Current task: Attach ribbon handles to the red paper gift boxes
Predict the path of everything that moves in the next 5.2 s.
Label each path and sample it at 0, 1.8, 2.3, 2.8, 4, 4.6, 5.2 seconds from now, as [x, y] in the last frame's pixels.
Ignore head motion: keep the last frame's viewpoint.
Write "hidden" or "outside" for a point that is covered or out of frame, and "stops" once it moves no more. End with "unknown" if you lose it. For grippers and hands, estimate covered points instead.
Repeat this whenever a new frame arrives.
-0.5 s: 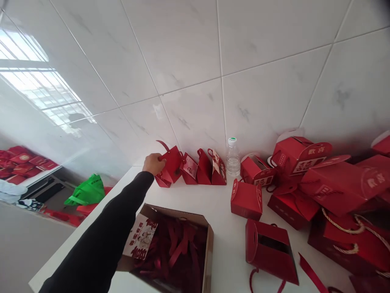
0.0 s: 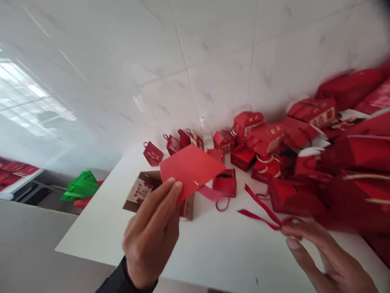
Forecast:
red paper gift box with ribbon handle: [190, 171] hidden hidden [242, 254] [246, 244] [259, 251] [251, 244]

